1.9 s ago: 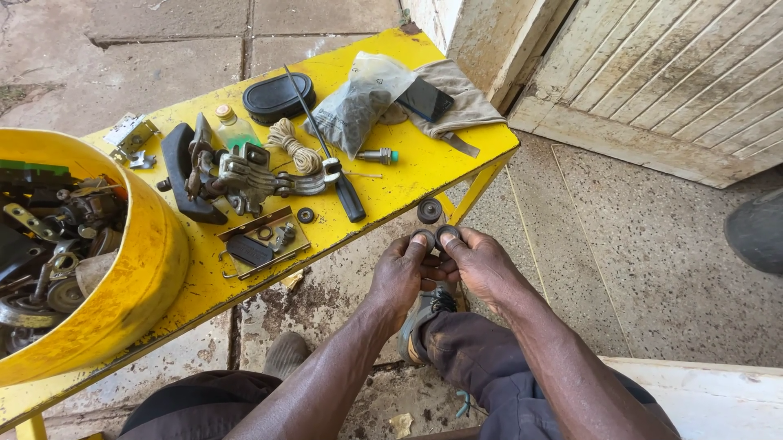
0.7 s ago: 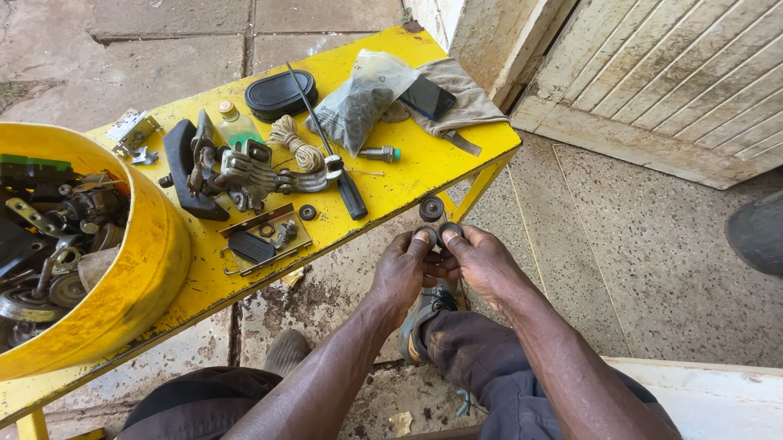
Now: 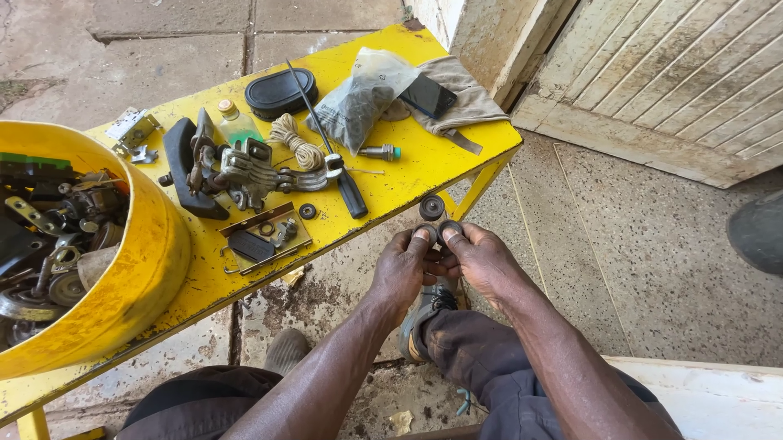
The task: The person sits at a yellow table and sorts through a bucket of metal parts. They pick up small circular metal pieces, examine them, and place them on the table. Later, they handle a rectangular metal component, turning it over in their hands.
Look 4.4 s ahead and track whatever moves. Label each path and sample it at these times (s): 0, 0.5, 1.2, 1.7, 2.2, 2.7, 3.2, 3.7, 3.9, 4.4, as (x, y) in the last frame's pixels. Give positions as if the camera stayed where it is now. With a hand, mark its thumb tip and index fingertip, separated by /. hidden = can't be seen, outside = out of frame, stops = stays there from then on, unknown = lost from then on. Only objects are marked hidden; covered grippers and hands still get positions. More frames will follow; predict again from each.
three-wheel metal roller assembly: (436, 225) (436, 225) (435, 225) (420, 227) (423, 232) (443, 225) (422, 226) (413, 235) (411, 237) (410, 267)
left hand: (424, 228)/(428, 233) (424, 227)/(429, 232) (423, 226)/(426, 231) (403, 222)/(406, 229) (409, 230)/(410, 235) (439, 228)/(435, 235) (408, 225)/(408, 231) (407, 235)/(413, 239) (403, 240)/(408, 244) (399, 269)/(401, 270)
right hand: (445, 229)/(438, 231) (445, 230)/(439, 231) (444, 229)/(439, 232) (421, 236)/(419, 240) (419, 245)/(420, 248) (448, 230)/(446, 234) (425, 238)/(426, 235) (421, 250)/(423, 241) (415, 249)/(413, 241) (427, 281)/(417, 263)

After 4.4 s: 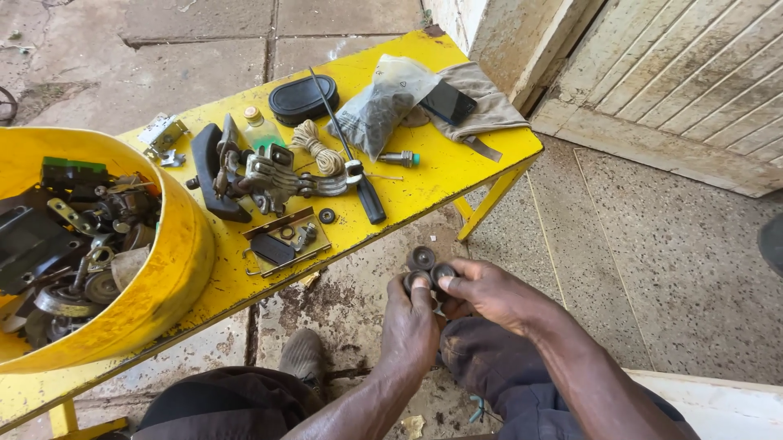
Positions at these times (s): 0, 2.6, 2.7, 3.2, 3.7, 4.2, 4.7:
black rectangular metal housing: (31, 246) (31, 246) (31, 246) (31, 246) (31, 246) (35, 262) (25, 224)
left hand: (416, 275)/(417, 275) (132, 226)/(113, 225) (140, 227)/(115, 227) outside/(1, 191) outside outside (73, 283)/(91, 285)
right hand: (444, 287)/(433, 269) (249, 280)/(243, 290) (262, 294)/(253, 292) (258, 238)/(252, 236) (27, 251)/(54, 209) (56, 281)/(39, 256) (58, 214)/(50, 203)

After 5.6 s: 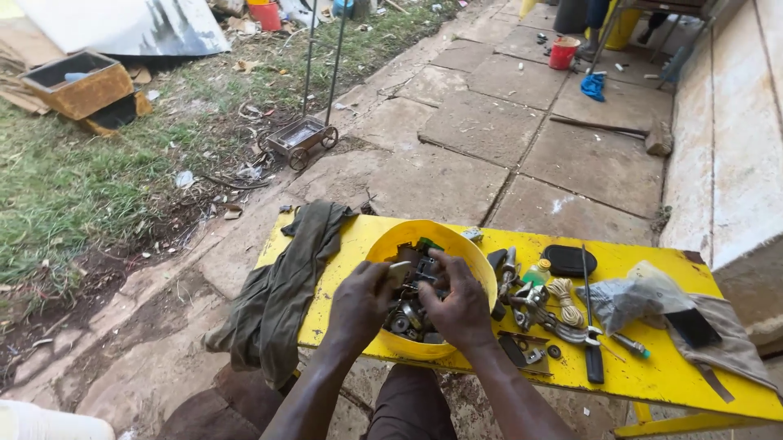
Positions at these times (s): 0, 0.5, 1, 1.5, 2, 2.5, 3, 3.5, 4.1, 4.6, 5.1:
flat gray rectangular metal plate: (400, 265) (451, 259) (455, 260) (454, 260) (448, 260) stops
left hand: (396, 285)/(396, 274) (382, 295)/(385, 295) (392, 266)/(392, 277) (376, 261)/(386, 272) (405, 285)/(401, 278) (389, 295)/(394, 295) (384, 287)/(397, 300) (388, 303)/(389, 296) (384, 297)/(387, 299) (385, 298)/(385, 293) (381, 294)/(378, 289)
right hand: (425, 282)/(433, 252) (442, 262)/(452, 274) (449, 263)/(456, 276) (449, 262)/(456, 277) (443, 264)/(450, 276) (444, 262)/(450, 273) (447, 265)/(451, 276) stops

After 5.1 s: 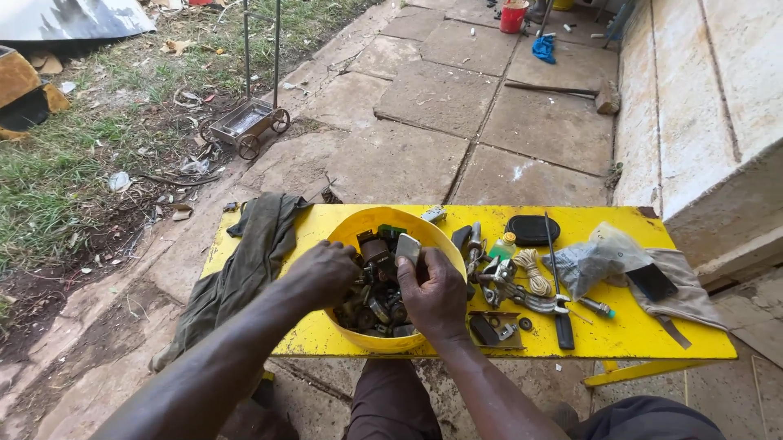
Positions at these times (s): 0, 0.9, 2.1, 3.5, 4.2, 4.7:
flat gray rectangular metal plate: (407, 251) (394, 314) stops
small gray-green metal hinge piece: hidden (371, 272) (382, 272) (511, 412) outside (509, 429)
left hand: (346, 291)/(342, 286) (370, 261)/(379, 258) (354, 294)/(356, 297) (448, 418)/(441, 430) outside outside
right hand: (405, 258)/(412, 271) (374, 282)/(376, 269) (404, 261)/(393, 253) (525, 393)/(517, 386) outside outside

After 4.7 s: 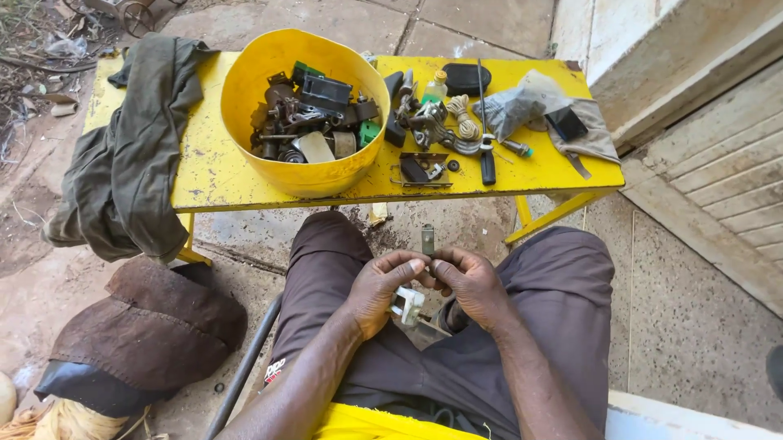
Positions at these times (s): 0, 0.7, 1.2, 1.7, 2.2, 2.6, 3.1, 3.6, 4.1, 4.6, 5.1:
small gray-green metal hinge piece: (428, 242) (418, 249) (419, 247) (417, 260) (424, 259) (421, 260) (440, 263) (441, 261) (442, 265) stops
white plastic bracket with metal rod: (409, 306) (417, 299) (412, 294) (414, 298) (410, 301) (412, 301) (421, 311) (425, 312) (432, 325) (438, 338) (434, 333)
left hand: (423, 262)/(430, 258) (424, 257)/(420, 249) (406, 245)/(420, 252) (403, 246)/(422, 274) (409, 251)/(415, 273) (407, 249)/(417, 279) (424, 263)/(430, 268) (431, 274)/(428, 264) (430, 274)/(434, 270) (437, 279)/(439, 288) (429, 274)/(434, 286)
right hand: (434, 263)/(425, 260) (438, 269)/(434, 264) (441, 262)/(441, 263) (441, 250)/(432, 264) (443, 239)/(438, 260) (436, 249)/(429, 245) (450, 238)/(444, 246) (454, 237)/(441, 246) (445, 239)/(440, 254) (442, 242)/(437, 256) (439, 246)/(436, 261)

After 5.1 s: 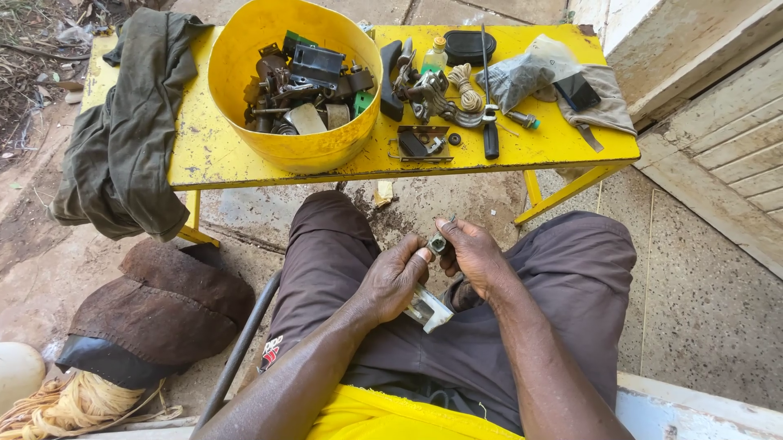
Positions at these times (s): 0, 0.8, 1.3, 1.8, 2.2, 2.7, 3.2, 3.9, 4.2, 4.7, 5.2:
small gray-green metal hinge piece: (437, 244) (414, 223) stops
white plastic bracket with metal rod: (429, 309) (417, 280) (417, 281) (421, 283) (425, 281) (427, 285) (423, 287) (421, 293) (417, 293) (423, 289) (428, 292)
left hand: (425, 249)/(431, 262) (402, 231)/(415, 245) (407, 235)/(419, 250) (403, 232)/(412, 238) (409, 237)/(410, 234) (406, 235)/(408, 242) (406, 233)/(414, 246) (410, 235)/(421, 247) (410, 236)/(423, 251) (415, 236)/(423, 248) (422, 247)/(423, 239)
right hand: (438, 223)/(435, 238) (441, 211)/(433, 233) (443, 210)/(435, 233) (426, 234)/(426, 225) (431, 228)/(424, 220) (428, 234)/(421, 224) (428, 232)/(421, 219) stops

